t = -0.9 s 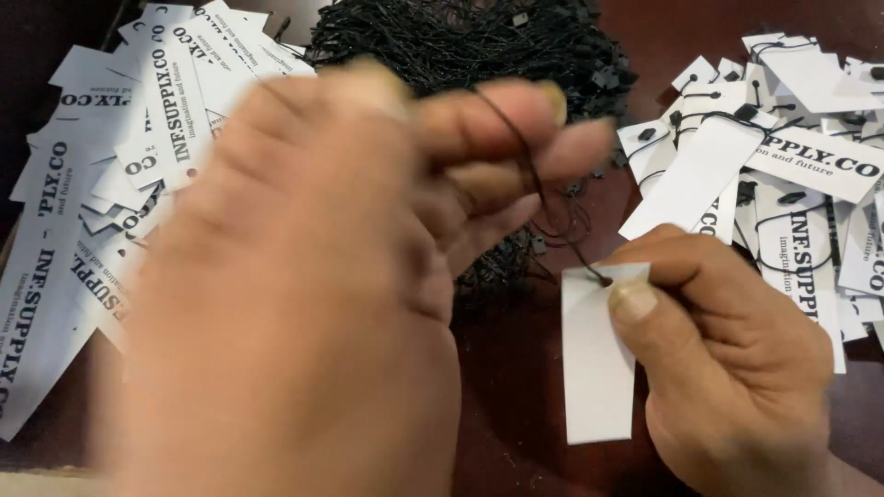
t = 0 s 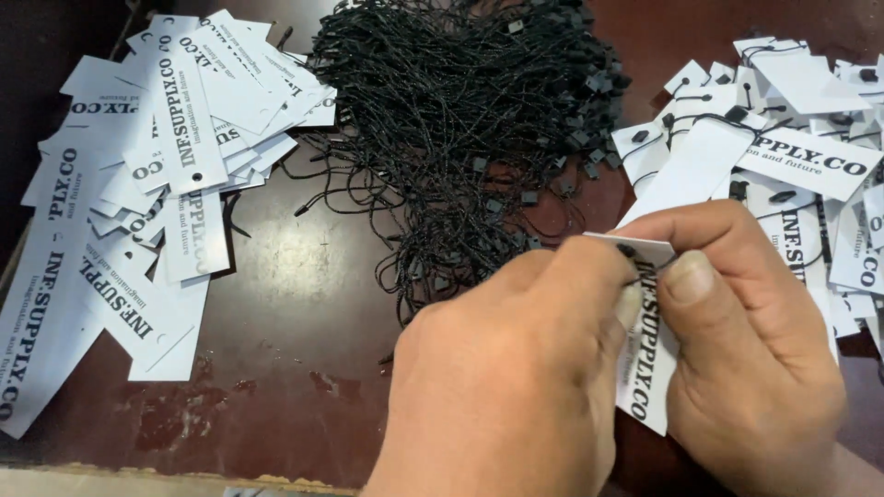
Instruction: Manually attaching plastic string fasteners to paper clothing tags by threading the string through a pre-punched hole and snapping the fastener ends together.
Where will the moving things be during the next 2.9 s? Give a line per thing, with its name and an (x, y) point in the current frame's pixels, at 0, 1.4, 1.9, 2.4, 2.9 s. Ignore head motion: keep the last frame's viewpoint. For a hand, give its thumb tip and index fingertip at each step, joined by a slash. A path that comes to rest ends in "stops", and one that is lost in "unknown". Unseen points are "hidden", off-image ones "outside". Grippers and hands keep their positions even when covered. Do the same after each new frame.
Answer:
white paper clothing tag: (645, 335) (616, 278) (623, 284) (634, 286) (578, 248)
black string fastener: (630, 254) (593, 234) (605, 269) (625, 254) (565, 240)
left hand: (625, 299)/(607, 295) (571, 272)/(564, 292) (574, 280)/(580, 303) (579, 283)/(573, 283) (604, 284)/(611, 296)
right hand: (686, 261)/(628, 237) (639, 258)/(609, 232) (620, 314)/(596, 233) (678, 272)/(649, 261) (636, 274)/(616, 237)

